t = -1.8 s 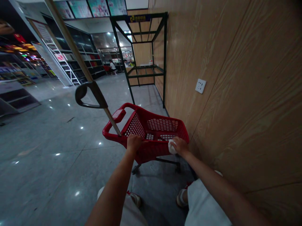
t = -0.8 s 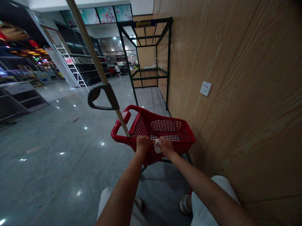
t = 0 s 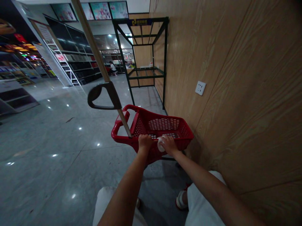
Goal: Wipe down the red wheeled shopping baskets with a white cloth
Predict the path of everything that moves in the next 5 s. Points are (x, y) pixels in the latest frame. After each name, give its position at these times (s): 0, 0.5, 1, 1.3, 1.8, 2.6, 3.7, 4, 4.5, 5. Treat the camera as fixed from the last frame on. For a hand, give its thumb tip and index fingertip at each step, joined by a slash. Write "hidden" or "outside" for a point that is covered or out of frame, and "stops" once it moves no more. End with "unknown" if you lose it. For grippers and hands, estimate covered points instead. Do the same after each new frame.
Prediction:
red wheeled shopping basket: (154, 134) (157, 134) (161, 131) (162, 131) (159, 132) (148, 126) (153, 126) stops
white cloth: (161, 144) (163, 142) (153, 145) (149, 145) (152, 145) (161, 132) (163, 126) (165, 127) (168, 125) (170, 124)
left hand: (153, 139)/(149, 140) (137, 136)/(138, 136) (137, 129)/(136, 133) (138, 129)/(137, 133) (141, 132)/(140, 136) (136, 122)/(135, 122) (146, 127)/(144, 133) (149, 127)/(147, 132) (153, 127)/(151, 133) (157, 129)/(155, 133)
right hand: (163, 142)/(161, 138) (163, 139)/(160, 136) (153, 138)/(147, 132) (151, 139)/(148, 130) (152, 135)/(147, 130) (158, 127)/(155, 124) (164, 122)/(164, 121) (164, 120)/(164, 120) (169, 119)/(168, 120) (168, 119)/(168, 120)

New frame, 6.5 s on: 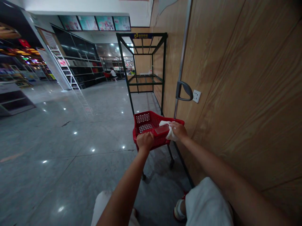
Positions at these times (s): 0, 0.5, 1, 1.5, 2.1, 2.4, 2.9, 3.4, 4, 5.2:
red wheeled shopping basket: (154, 130) (154, 130) (153, 134) (151, 131) (152, 136) (153, 138) (154, 139) (156, 140) stops
white cloth: (169, 129) (170, 130) (163, 134) (164, 137) (172, 136) (171, 134) (176, 146) (159, 159) (155, 150) (173, 154)
left hand: (150, 132)/(148, 137) (149, 134)/(148, 138) (148, 140)/(149, 140) (159, 141)/(156, 134) (165, 150)/(163, 137) (151, 150)/(149, 138) (152, 156)/(150, 142) (154, 158)/(152, 144) (153, 159)/(151, 144) (151, 157)/(150, 144)
right hand: (170, 125)/(166, 124) (170, 128)/(166, 127) (166, 137)/(161, 134) (165, 138)/(160, 135) (171, 140)/(168, 137) (167, 142)/(166, 137) (172, 144)/(171, 140) (154, 153)/(154, 146) (156, 149)/(155, 147) (167, 149)/(168, 144)

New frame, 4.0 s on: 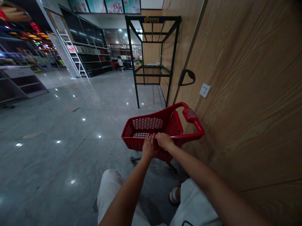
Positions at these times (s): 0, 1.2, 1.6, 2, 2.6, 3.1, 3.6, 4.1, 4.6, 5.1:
white cloth: (157, 139) (174, 145) (157, 143) (175, 139) (149, 141) (163, 141) (163, 144) (167, 138) (158, 145) (162, 162)
left hand: (154, 148)/(153, 134) (152, 146)/(152, 134) (153, 146)/(153, 134) (134, 144)/(134, 132) (139, 150)/(137, 135) (141, 149)/(141, 136) (139, 150)/(140, 136) (141, 147)/(139, 133) (150, 156)/(149, 138) (144, 150)/(145, 142)
right hand: (158, 139)/(157, 137) (169, 140)/(170, 135) (156, 139)/(155, 136) (174, 139)/(174, 132) (148, 141)/(145, 138) (161, 138)/(162, 136) (161, 138)/(160, 136) (164, 133)/(164, 132) (156, 141)/(152, 139) (155, 153)/(150, 150)

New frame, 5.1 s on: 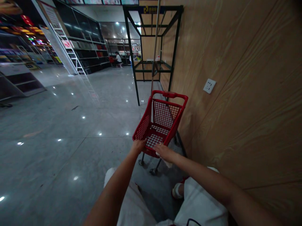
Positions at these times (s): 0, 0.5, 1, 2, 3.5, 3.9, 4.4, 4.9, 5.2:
red wheeled shopping basket: (159, 126) (160, 125) (162, 124) (164, 123) (163, 123) (164, 124) stops
white cloth: (165, 159) (164, 152) (160, 151) (164, 147) (175, 146) (161, 151) (167, 151) (175, 147) (165, 151)
left hand: (146, 148)/(147, 140) (154, 150)/(153, 136) (152, 148)/(155, 135) (157, 153)/(158, 135) (155, 152)/(157, 136) (155, 153)/(157, 136) (157, 155)/(158, 137) (158, 157)/(159, 138) (162, 155)/(162, 138)
right hand: (157, 151)/(153, 148) (164, 149)/(162, 143) (159, 146)/(158, 142) (165, 145)/(164, 141) (175, 146)/(173, 143) (162, 147)/(159, 143) (166, 149)/(163, 146) (178, 148)/(175, 145) (164, 150)/(161, 144)

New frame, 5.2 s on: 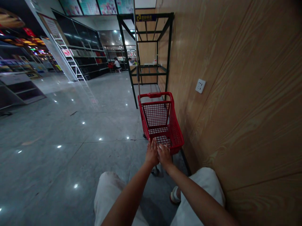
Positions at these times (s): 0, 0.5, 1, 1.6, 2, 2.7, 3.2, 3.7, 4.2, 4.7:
red wheeled shopping basket: (160, 126) (161, 124) (161, 123) (160, 123) (159, 124) (156, 128) (154, 129) (153, 133) stops
white cloth: (160, 152) (166, 146) (172, 143) (166, 146) (176, 143) (167, 143) (168, 143) (161, 146) (159, 143) (157, 140)
left hand: (157, 157)/(157, 139) (159, 157)/(159, 138) (158, 156)/(161, 137) (159, 155)/(162, 144) (172, 156)/(174, 143) (149, 140)/(151, 129) (150, 145)/(151, 132) (146, 142)/(150, 131) (139, 133)/(139, 131) (142, 134)/(139, 132)
right hand: (159, 151)/(156, 146) (168, 148)/(165, 142) (177, 146)/(172, 140) (169, 148)/(163, 144) (180, 144)/(174, 140) (168, 143)/(165, 136) (171, 145)/(167, 139) (165, 144)/(159, 139) unknown

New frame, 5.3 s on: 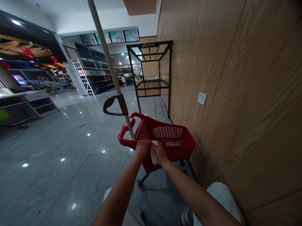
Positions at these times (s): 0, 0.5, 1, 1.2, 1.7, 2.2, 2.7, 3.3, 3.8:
red wheeled shopping basket: (159, 143) (159, 140) (162, 135) (163, 135) (160, 136) (148, 134) (143, 133) (147, 132) (149, 133)
white cloth: (154, 153) (170, 148) (156, 141) (154, 140) (155, 139) (161, 140) (148, 136) (154, 135) (158, 132)
left hand: (151, 145)/(151, 143) (133, 140)/(132, 139) (148, 137)/(146, 137) (148, 138)/(147, 137) (148, 141)/(147, 140) (150, 144)/(153, 137) (134, 134)/(135, 132) (144, 132)/(143, 132) (148, 132)/(147, 131)
right hand: (156, 149)/(152, 143) (171, 145)/(167, 141) (156, 139)/(152, 133) (156, 141)/(151, 134) (154, 142)/(148, 136) (157, 136)/(155, 130) (146, 135)/(143, 132) (153, 130)/(151, 130) (156, 129)/(158, 126)

